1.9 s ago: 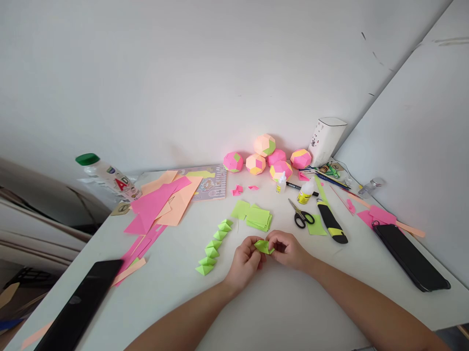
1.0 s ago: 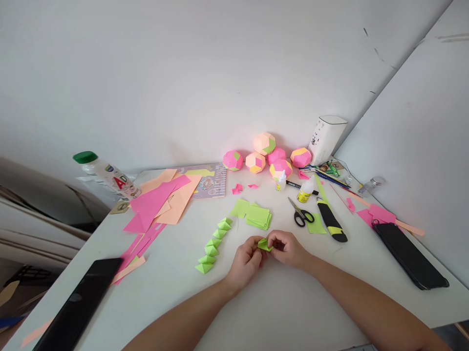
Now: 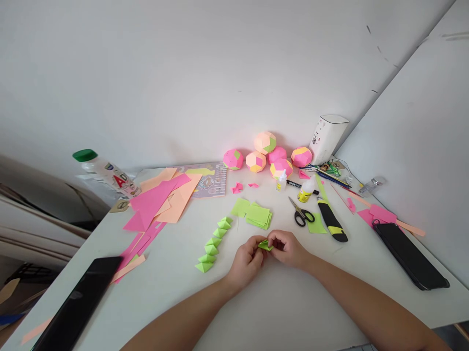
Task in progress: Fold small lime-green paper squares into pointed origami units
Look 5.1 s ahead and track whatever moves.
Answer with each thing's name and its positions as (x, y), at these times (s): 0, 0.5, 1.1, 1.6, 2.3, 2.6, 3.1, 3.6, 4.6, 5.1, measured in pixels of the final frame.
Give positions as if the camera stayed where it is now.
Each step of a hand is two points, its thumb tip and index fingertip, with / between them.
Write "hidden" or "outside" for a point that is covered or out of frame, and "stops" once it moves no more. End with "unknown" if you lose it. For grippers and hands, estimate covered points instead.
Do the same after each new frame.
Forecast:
left hand: (263, 250)/(269, 245) (263, 250)/(269, 244) (266, 246)/(269, 247) (265, 244)/(265, 248) (266, 244)/(262, 251) (269, 248)/(263, 255) (269, 248)/(263, 255) (266, 245)/(258, 253) (263, 239)/(263, 246) (265, 241)/(267, 240)

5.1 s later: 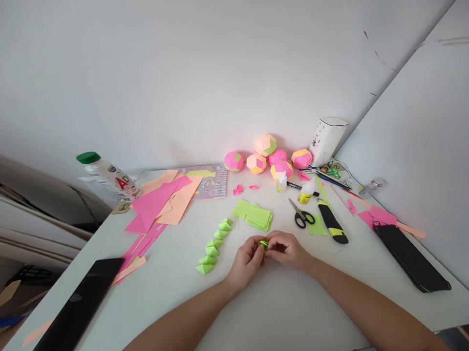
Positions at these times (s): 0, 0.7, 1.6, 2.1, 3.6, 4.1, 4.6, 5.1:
left hand: (265, 243)/(267, 241) (265, 245)/(268, 240) (259, 242)/(265, 239) (263, 243)/(266, 243) (266, 245)/(266, 242) (266, 245)/(265, 250) stops
right hand: (266, 253)/(269, 254) (268, 248)/(269, 250) stops

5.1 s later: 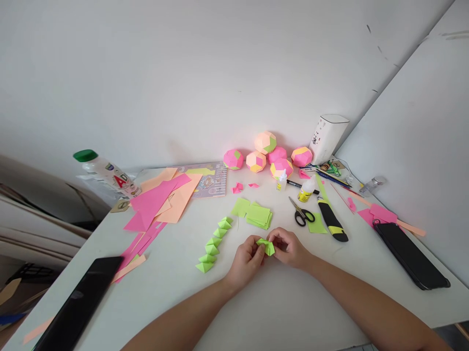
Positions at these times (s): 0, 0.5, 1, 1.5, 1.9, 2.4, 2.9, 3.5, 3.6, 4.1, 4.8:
left hand: (266, 243)/(265, 247) (267, 248)/(269, 249) (266, 249)/(270, 249) (266, 250)/(270, 249) (266, 250)/(270, 248) (266, 248)/(269, 247) (263, 239)/(263, 240) (263, 238)/(263, 236) (264, 239)/(265, 239) (264, 240)/(267, 240) (267, 248)/(270, 237)

